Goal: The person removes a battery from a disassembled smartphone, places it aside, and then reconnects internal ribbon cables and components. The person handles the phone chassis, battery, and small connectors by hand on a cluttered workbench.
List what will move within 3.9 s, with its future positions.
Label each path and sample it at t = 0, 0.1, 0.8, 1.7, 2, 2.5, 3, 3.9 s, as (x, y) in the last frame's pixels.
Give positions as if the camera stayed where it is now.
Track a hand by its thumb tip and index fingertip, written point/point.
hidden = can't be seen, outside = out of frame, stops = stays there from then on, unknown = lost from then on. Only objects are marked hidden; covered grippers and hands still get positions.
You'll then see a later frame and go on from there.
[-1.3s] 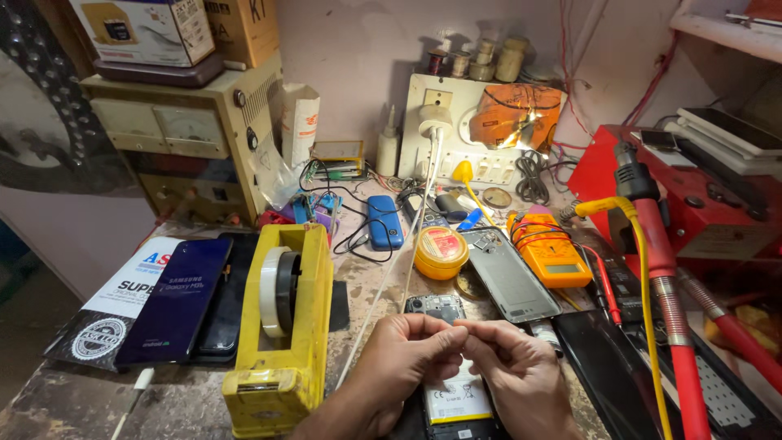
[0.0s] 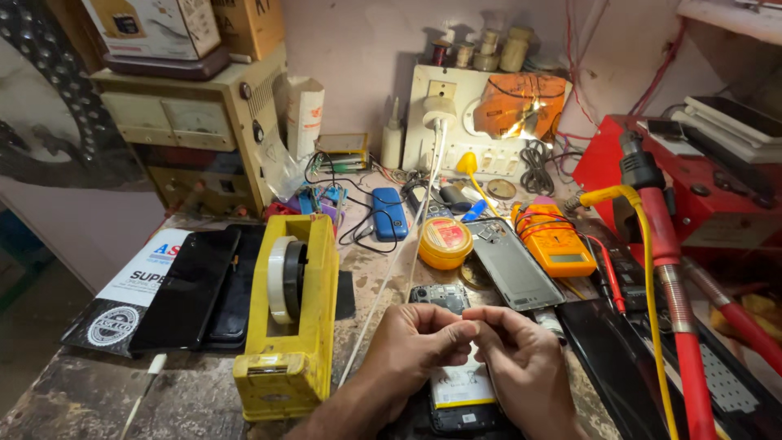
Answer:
tiny phone component: (468, 320) (472, 324) (474, 324) (475, 328) (484, 332) (505, 345) (509, 348) (509, 335)
left hand: (471, 328)/(468, 334) (474, 333)/(468, 337) (479, 335)/(474, 339) (476, 342)/(473, 348) (476, 330)/(476, 339) (493, 339)/(484, 332) (499, 345)/(506, 344) (495, 322)/(499, 318)
right hand: (476, 334)/(468, 320) (476, 332)/(466, 323) (480, 329)/(473, 326) (484, 328)/(475, 328) (502, 333)/(500, 327) (518, 361)/(504, 349) (521, 362)/(520, 346) (519, 347)/(530, 333)

